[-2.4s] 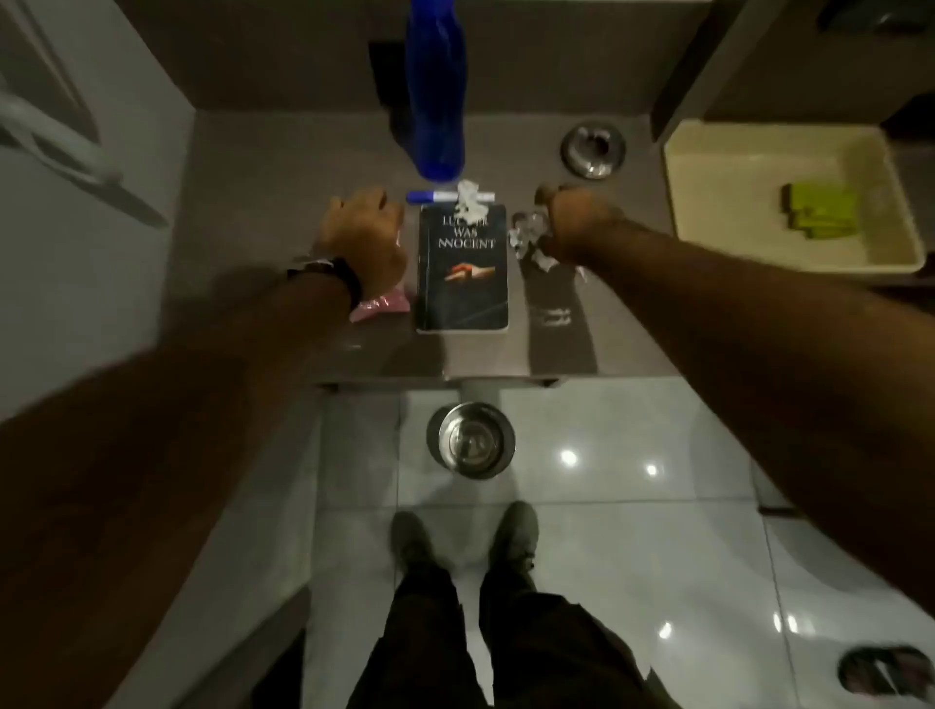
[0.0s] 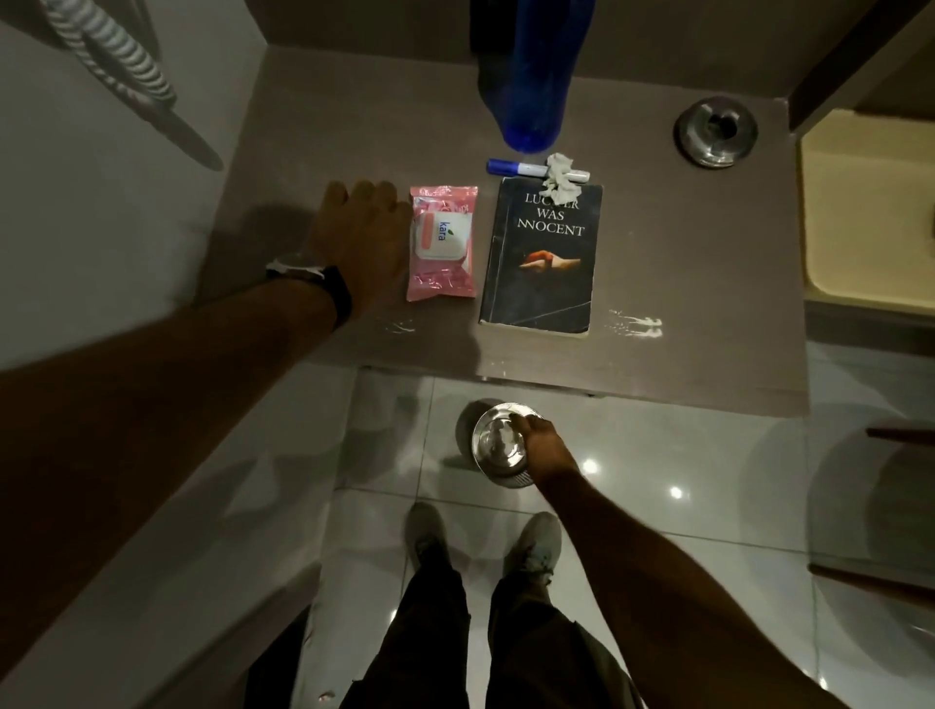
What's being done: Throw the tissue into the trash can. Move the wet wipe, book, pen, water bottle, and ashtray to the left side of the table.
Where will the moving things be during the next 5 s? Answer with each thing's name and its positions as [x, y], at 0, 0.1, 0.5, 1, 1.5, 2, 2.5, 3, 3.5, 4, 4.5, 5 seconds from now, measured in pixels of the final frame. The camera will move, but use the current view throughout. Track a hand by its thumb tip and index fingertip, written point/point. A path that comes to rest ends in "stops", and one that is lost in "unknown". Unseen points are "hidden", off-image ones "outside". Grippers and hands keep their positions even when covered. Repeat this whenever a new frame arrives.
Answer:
crumpled white tissue: [560, 178] [560, 178] [560, 178] [539, 185] [530, 307] [536, 444] hidden hidden hidden hidden hidden hidden
pink wet wipe pack: [441, 241] [441, 241] [441, 241] [441, 241] [441, 241] [441, 241] [441, 241] [426, 231] [289, 139] [164, 178] [64, 113] [64, 113]
black paperback book: [542, 256] [542, 256] [542, 256] [542, 256] [542, 256] [542, 256] [542, 256] [542, 256] [542, 256] [542, 256] [540, 252] [450, 199]
left hand: [409, 251]/[388, 224] [414, 257]/[391, 227] [403, 242]/[381, 235] [391, 263]/[381, 245] [397, 273]/[381, 256] [389, 313]/[375, 297] [389, 294]/[385, 302] [416, 277]/[409, 267] [310, 235]/[311, 215] [219, 269]/[218, 284] [468, 277]/[462, 284] [364, 187]/[380, 220]

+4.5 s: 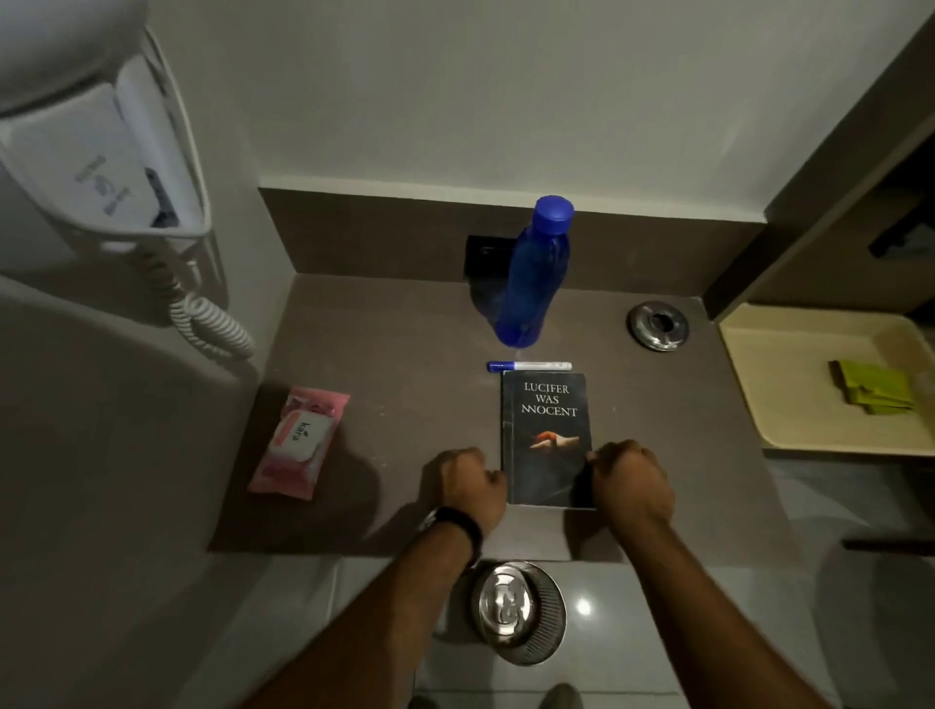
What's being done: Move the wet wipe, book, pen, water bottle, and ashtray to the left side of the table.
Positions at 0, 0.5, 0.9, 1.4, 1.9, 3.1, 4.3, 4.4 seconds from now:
black paperback book: [548, 437] [471, 403] [386, 388] [339, 325] [311, 332] [315, 355] stops
white marker pen with blue cap: [529, 365] [529, 365] [529, 365] [529, 365] [529, 365] [358, 357] [365, 349] [365, 349]
blue water bottle: [533, 275] [533, 275] [533, 275] [533, 275] [533, 275] [533, 275] [381, 201] [328, 216]
left hand: [495, 470]/[487, 474] [403, 403]/[412, 425] [333, 417]/[343, 431] [307, 367]/[300, 354] [302, 371]/[288, 341] [354, 399]/[355, 387] [349, 349]/[310, 305] [341, 327]/[309, 285]
right hand: [597, 456]/[612, 465] [494, 422]/[510, 426] [417, 400]/[432, 397] [369, 336]/[386, 334] [365, 355]/[363, 349] [368, 359]/[373, 362] [342, 271]/[381, 240] [311, 282]/[345, 253]

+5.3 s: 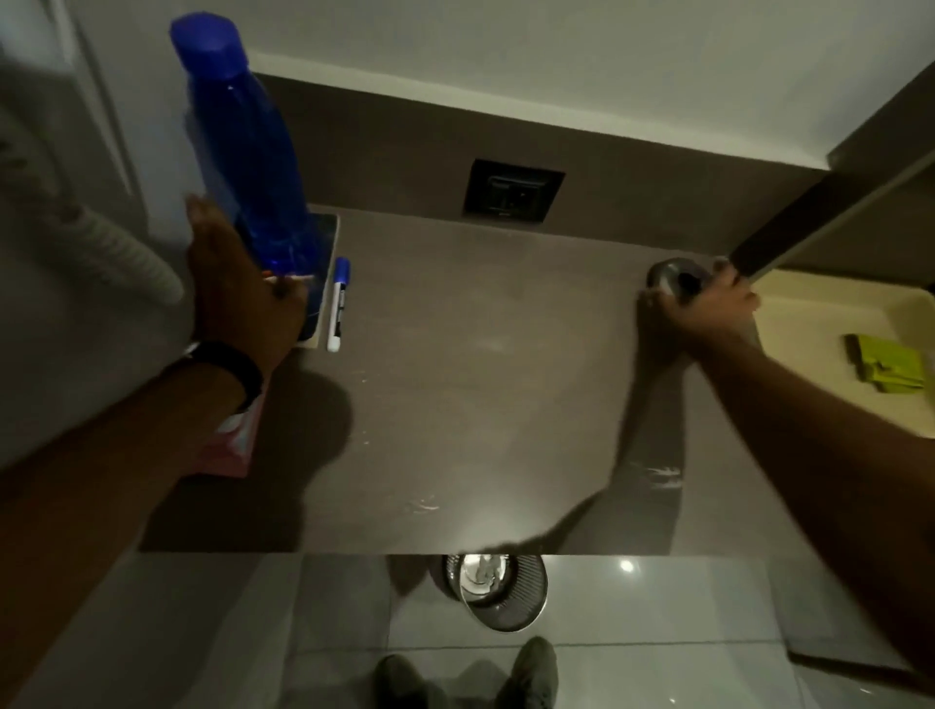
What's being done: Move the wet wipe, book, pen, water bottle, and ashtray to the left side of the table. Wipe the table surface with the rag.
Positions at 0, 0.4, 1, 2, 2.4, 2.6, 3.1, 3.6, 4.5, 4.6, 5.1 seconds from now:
round steel ashtray: [681, 282] [614, 273] [263, 305] [270, 307] stops
yellow-green rag: [887, 361] [887, 361] [887, 361] [887, 361] [913, 355] [900, 354] [885, 328] [713, 397] [673, 379] [630, 402] [721, 408]
left hand: [295, 275]/[203, 201] [259, 315]/[208, 251] [252, 358]/[243, 305] [441, 351]/[449, 314] [531, 408]/[523, 382] [547, 404]/[530, 390] [539, 404]/[545, 375] [539, 400]/[540, 375] [532, 418]/[540, 384] stops
right hand: [655, 286]/[728, 270] [583, 292]/[621, 274] [264, 346]/[272, 299] [675, 347]/[673, 327] [888, 376]/[910, 360] [868, 376]/[892, 360] [909, 349]/[912, 338] [705, 436]/[704, 390] [657, 415]/[657, 365] [621, 449]/[613, 393] [732, 450]/[724, 400]

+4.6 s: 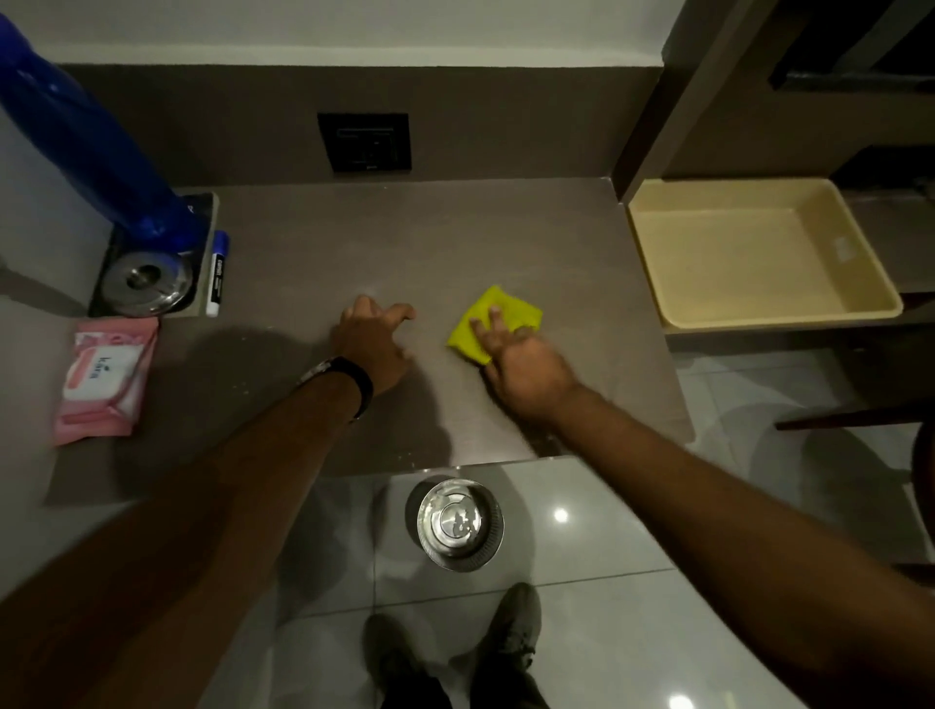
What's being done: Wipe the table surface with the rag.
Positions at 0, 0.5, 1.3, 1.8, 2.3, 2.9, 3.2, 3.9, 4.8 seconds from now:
yellow-green rag: [492, 322] [595, 315] [476, 450] [560, 325] [417, 451] [477, 419] [396, 351] [206, 461] [195, 344]
left hand: [405, 350]/[410, 318] [408, 351]/[408, 318] [409, 352]/[408, 319] [410, 354]/[409, 317] [407, 351]/[409, 319] [414, 355]/[415, 317] [248, 329]/[270, 306] [163, 414]/[169, 380] [182, 422]/[194, 365]
right hand: [485, 365]/[476, 316] [602, 354]/[593, 310] [491, 490]/[467, 449] [569, 362]/[575, 320] [446, 481]/[416, 450] [467, 472]/[483, 421] [402, 383]/[414, 334] [256, 510]/[221, 470] [245, 364]/[236, 318]

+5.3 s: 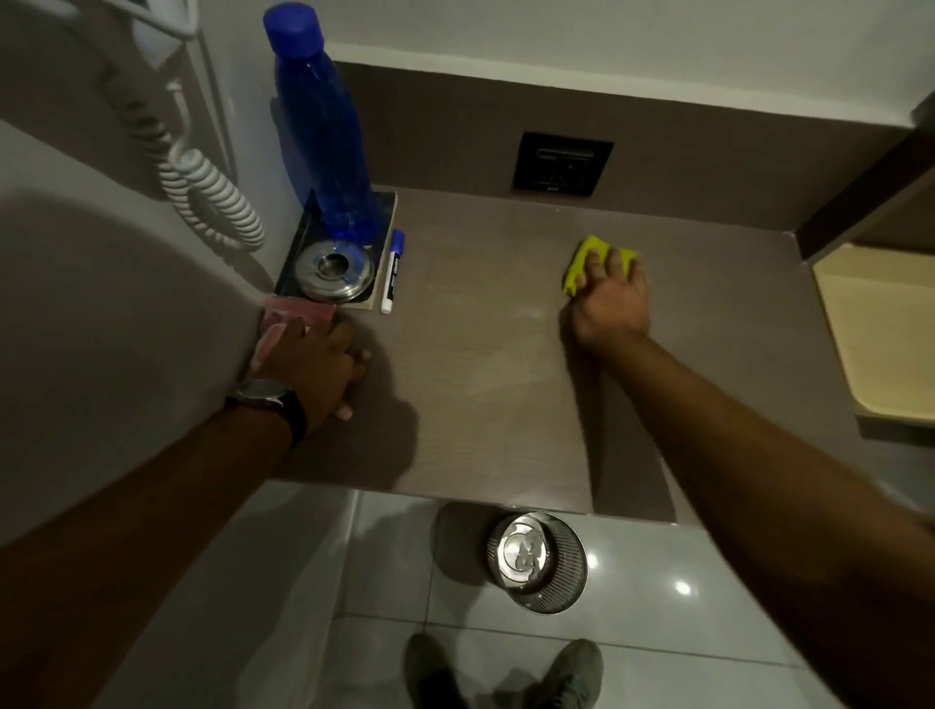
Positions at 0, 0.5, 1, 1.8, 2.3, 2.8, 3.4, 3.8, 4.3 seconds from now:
yellow-green rag: [596, 263] [466, 383] [544, 218] [458, 285] [623, 264] [770, 244] [410, 331] [368, 381] [404, 332]
right hand: [580, 294]/[595, 255] [487, 421]/[462, 386] [547, 240]/[543, 211] [450, 323]/[445, 282] unknown

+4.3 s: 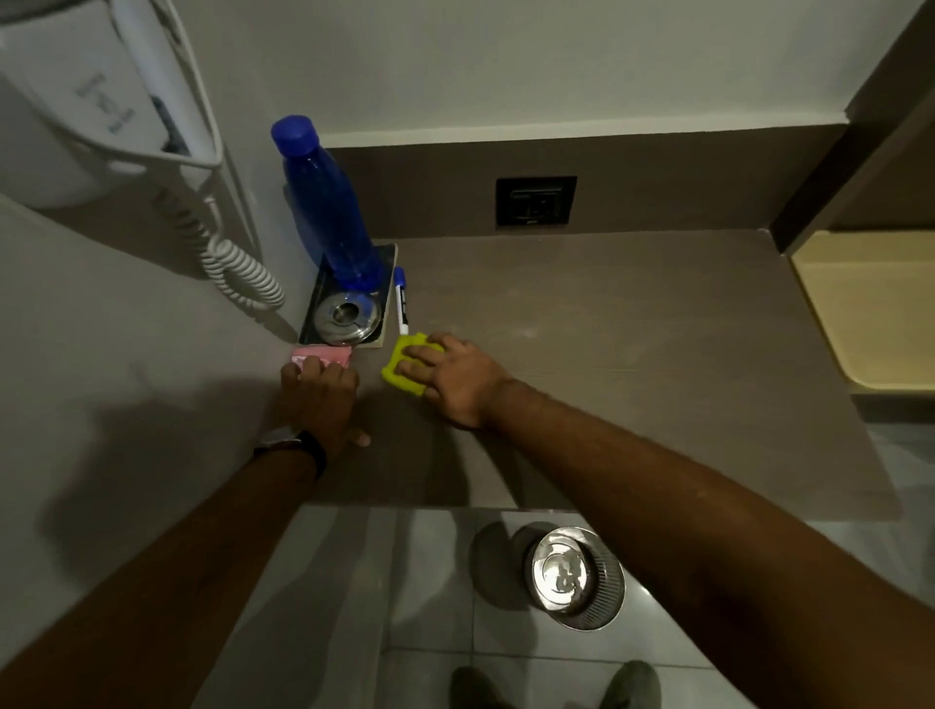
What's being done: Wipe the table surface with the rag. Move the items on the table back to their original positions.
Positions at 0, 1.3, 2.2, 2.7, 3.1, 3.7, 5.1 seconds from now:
pink wet wipe pack: [321, 360] [321, 360] [321, 360] [321, 360] [321, 360] [321, 360] [379, 389]
yellow-green rag: [409, 363] [382, 291] [571, 309] [835, 270] [883, 314] [860, 334] [875, 299]
left hand: [368, 444]/[346, 390] [365, 431]/[351, 366] [364, 440]/[358, 382] [529, 412]/[519, 398] [627, 386]/[610, 355] [621, 393]/[609, 354] [393, 417]/[370, 406]
right hand: [422, 391]/[401, 361] [412, 321]/[399, 296] [568, 337]/[580, 309] [825, 307]/[839, 276] [862, 330]/[883, 323] [874, 371]/[869, 340] [383, 398]/[393, 413]

